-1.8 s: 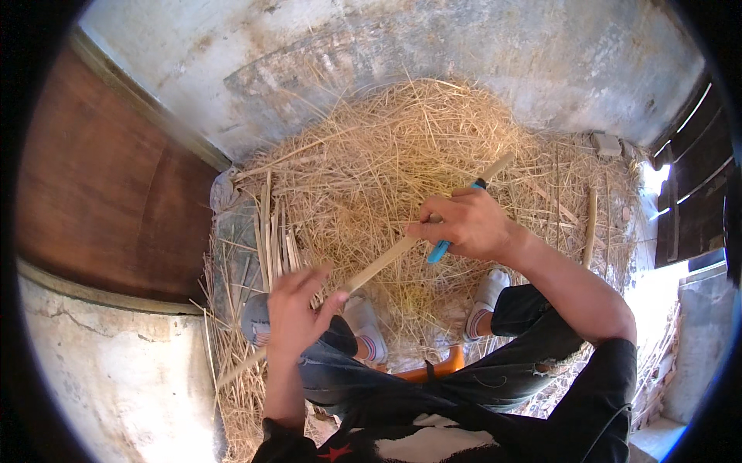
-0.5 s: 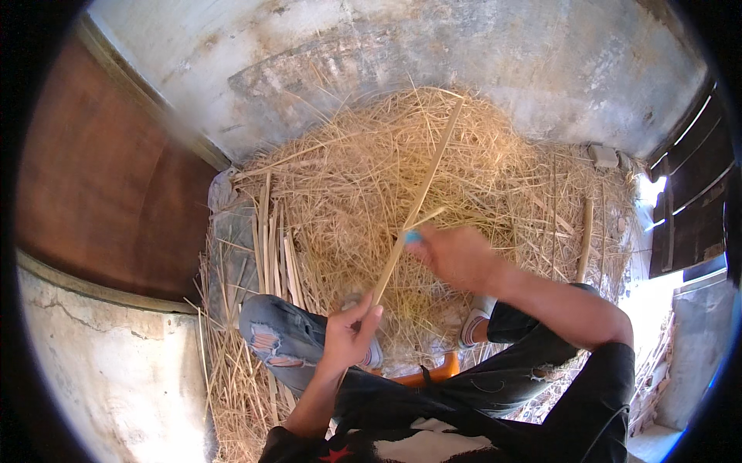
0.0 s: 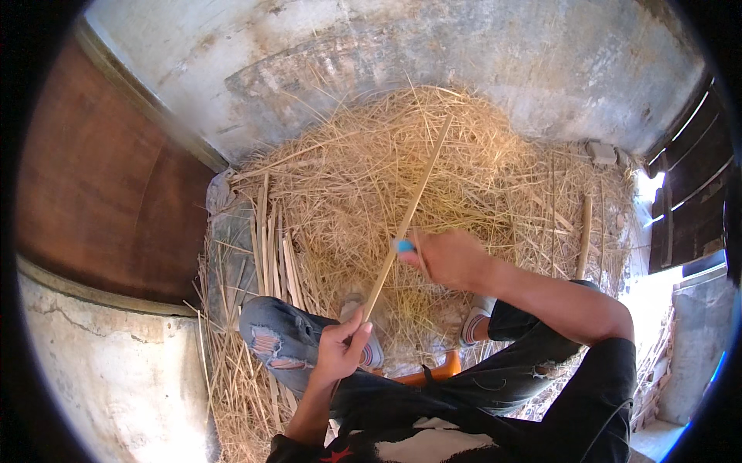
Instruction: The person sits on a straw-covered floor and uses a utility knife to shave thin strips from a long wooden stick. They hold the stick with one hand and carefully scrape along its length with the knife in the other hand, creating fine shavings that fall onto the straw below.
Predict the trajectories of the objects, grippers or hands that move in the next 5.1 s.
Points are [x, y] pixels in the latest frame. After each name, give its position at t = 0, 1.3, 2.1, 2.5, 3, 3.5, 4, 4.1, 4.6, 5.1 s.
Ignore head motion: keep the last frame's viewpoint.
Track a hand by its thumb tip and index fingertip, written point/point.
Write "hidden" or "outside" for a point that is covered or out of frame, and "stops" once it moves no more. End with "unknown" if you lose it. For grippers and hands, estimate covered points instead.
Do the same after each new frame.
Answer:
long wooden stick: [394, 251] [417, 236] [403, 240] [397, 242] [398, 254] [405, 237] [412, 246] [417, 246] [437, 260] [396, 255]
blue utility knife: [408, 247] [431, 237] [410, 252] [395, 290] [537, 161] [425, 252] [449, 214] [466, 188] [513, 170] [416, 268]
left hand: [368, 328]/[366, 306] [391, 307]/[399, 283] [379, 318]/[386, 293] [370, 331]/[378, 306] [359, 362]/[371, 340] [374, 338]/[385, 312] [373, 354]/[378, 329] [373, 360]/[377, 336] [380, 366]/[386, 340] [386, 300]/[389, 276]
right hand: [416, 240]/[427, 233] [422, 245]/[438, 239] [413, 247]/[430, 239] [402, 272]/[416, 263] [529, 120]/[513, 138] [401, 272]/[411, 256] [416, 226]/[433, 234] [434, 196]/[445, 213] [490, 140]/[481, 162] [409, 281]/[420, 267]

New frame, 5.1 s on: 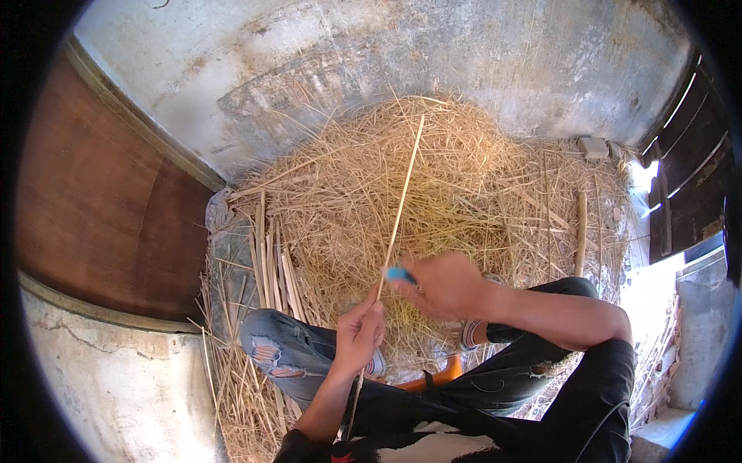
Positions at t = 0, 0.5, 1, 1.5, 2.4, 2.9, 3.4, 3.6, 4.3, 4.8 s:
long wooden stick: [386, 264] [417, 300] [392, 298] [423, 302] [406, 351] [419, 340] [429, 336] [431, 335] [436, 331] [434, 327]
blue utility knife: [403, 275] [490, 144] [458, 198] [547, 170] [518, 287] [452, 323] [452, 324] [450, 323] [514, 308] [544, 290]
left hand: [378, 308]/[380, 284] [371, 360]/[378, 336] [367, 355]/[378, 331] [344, 391]/[345, 373] [336, 401]/[337, 388] [371, 382]/[369, 371] [415, 354]/[407, 354] [418, 352]/[409, 352] [411, 367]/[402, 374] [399, 372]/[412, 375]
right hand: [397, 288]/[408, 274] [475, 139]/[486, 153] [427, 185]/[436, 205] [545, 133]/[530, 143] [514, 285]/[512, 299] [453, 328]/[459, 328] [452, 327]/[457, 332] [448, 332]/[455, 335] [493, 300]/[497, 291] [523, 269]/[541, 249]

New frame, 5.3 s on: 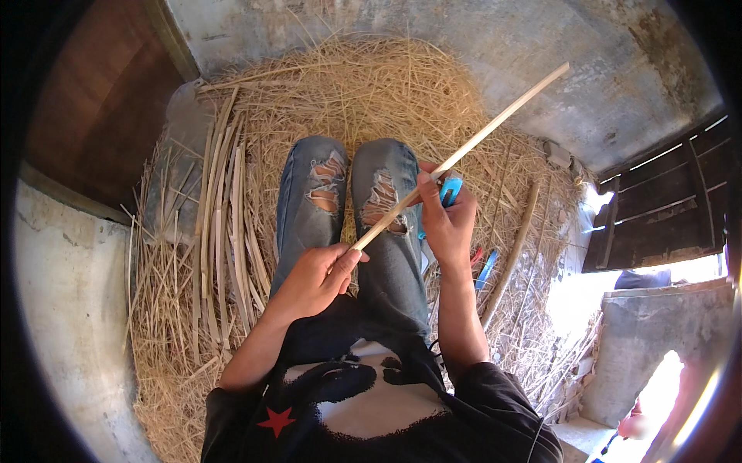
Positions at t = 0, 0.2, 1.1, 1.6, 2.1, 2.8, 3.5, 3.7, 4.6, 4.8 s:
long wooden stick: [403, 205] [402, 202] [395, 189] [394, 189] [394, 190] [375, 191] [380, 203] [383, 222] [328, 163] [346, 177]
blue utility knife: [444, 200] [435, 206] [416, 212] [411, 215] [409, 218] [361, 238] [378, 221] [457, 168] [427, 183] [358, 211]
left hand: [357, 253]/[364, 263] [360, 253]/[365, 249] [353, 244]/[352, 223] [351, 247]/[348, 226] [349, 249]/[348, 228] [334, 249]/[338, 222] [339, 258]/[343, 235] [331, 278]/[336, 254] [303, 264]/[307, 254] [333, 249]/[328, 237]
right hand: [419, 180]/[421, 173] [403, 191]/[408, 180] [379, 205]/[380, 192] [375, 209]/[377, 196] [373, 211]/[375, 200] [355, 249]/[370, 236] [387, 225]/[396, 223] [443, 179]/[446, 188] [441, 148]/[413, 148] [366, 185]/[339, 182]

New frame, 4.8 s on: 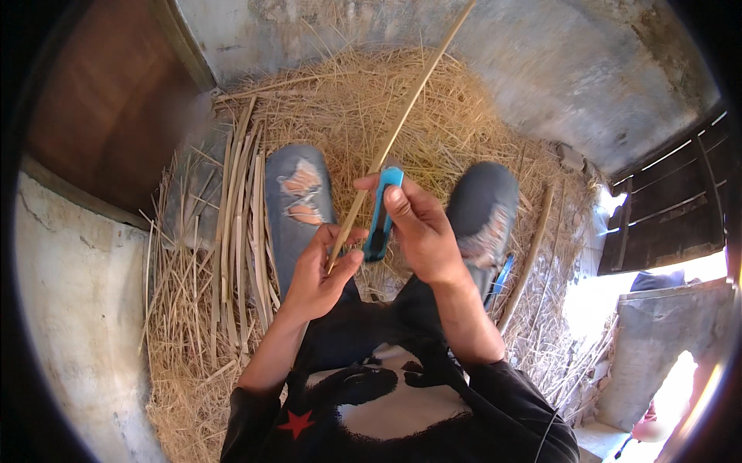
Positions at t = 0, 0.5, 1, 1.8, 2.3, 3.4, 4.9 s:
long wooden stick: [369, 183] [329, 178] [353, 176] [350, 185] [358, 184] [358, 187] [363, 167]
blue utility knife: [383, 214] [347, 215] [365, 211] [365, 213] [370, 213] [371, 213] [362, 213]
left hand: [357, 252]/[352, 241] [330, 233]/[323, 231] [347, 226]/[339, 223] [346, 228]/[339, 226] [352, 228]/[345, 227] [354, 228]/[347, 226] [348, 225]/[341, 226]
right hand: [390, 190]/[364, 188] [429, 220]/[426, 218] [410, 253]/[400, 242] [399, 238]/[402, 233] [395, 237]/[399, 233] [394, 235]/[397, 234] [590, 354]/[591, 349]

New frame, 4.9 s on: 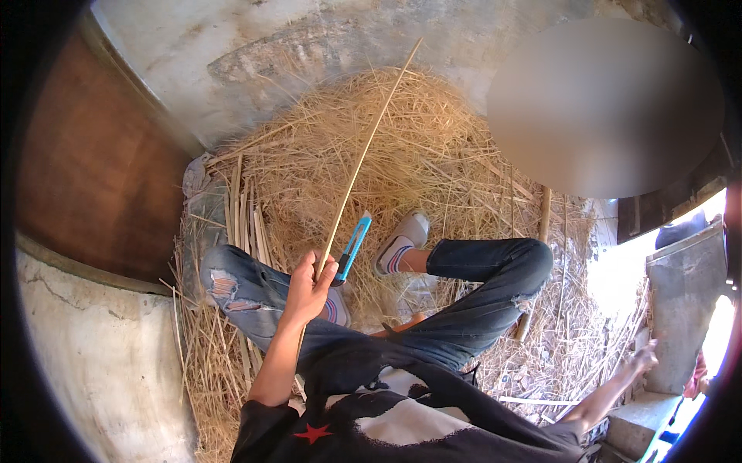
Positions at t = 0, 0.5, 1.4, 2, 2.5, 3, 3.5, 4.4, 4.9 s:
long wooden stick: [343, 206] [357, 204] [382, 217] [379, 229] [384, 232] [351, 224] [370, 221] [312, 154] [314, 152]
blue utility knife: [351, 249] [362, 255] [428, 214] [402, 231] [412, 223] [620, 264] [661, 261] [351, 109] [346, 120]
left hand: [339, 263]/[334, 264] [346, 271]/[341, 270] [359, 274]/[360, 265] [355, 287]/[353, 270] [366, 280]/[366, 265] [329, 275]/[335, 269] [330, 269]/[338, 268] [298, 198]/[303, 173] [305, 191]/[307, 166]
right hand: [624, 336]/[624, 331] [575, 231]/[570, 224] [431, 224]/[425, 229] [413, 227]/[426, 233] [407, 240]/[422, 246] [620, 256]/[616, 259] [631, 253]/[628, 250] [341, 116]/[359, 126] [334, 128]/[354, 139]

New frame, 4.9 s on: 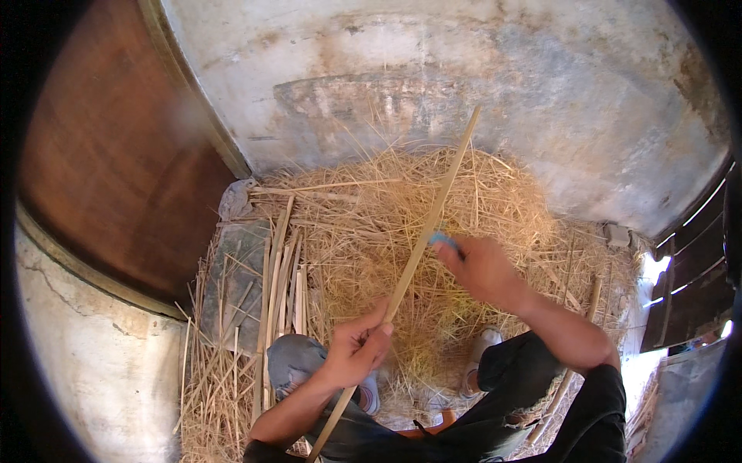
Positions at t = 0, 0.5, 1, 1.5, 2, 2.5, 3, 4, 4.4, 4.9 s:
long wooden stick: [405, 280] [427, 278] [425, 285] [429, 290] [429, 299] [430, 313] [417, 325] [421, 277] [413, 277] [440, 275]
blue utility knife: [448, 243] [439, 307] [458, 270] [468, 268] [482, 258] [507, 232] [455, 300] [430, 316] [441, 279] [471, 267]
left hand: [387, 329]/[392, 293] [409, 332]/[412, 300] [412, 333]/[415, 300] [415, 341]/[417, 305] [409, 349]/[418, 317] [404, 364]/[416, 332] [405, 360]/[413, 329] [402, 338]/[408, 305] [396, 340]/[402, 306] [403, 349]/[421, 323]
right hand: [434, 256]/[449, 265] [437, 299]/[455, 302] [445, 288]/[458, 290] [457, 279]/[472, 284] [470, 262]/[484, 276] [496, 232]/[509, 254] [450, 293]/[471, 302] [428, 312]/[442, 310] [428, 292]/[446, 298] [446, 285]/[453, 285]

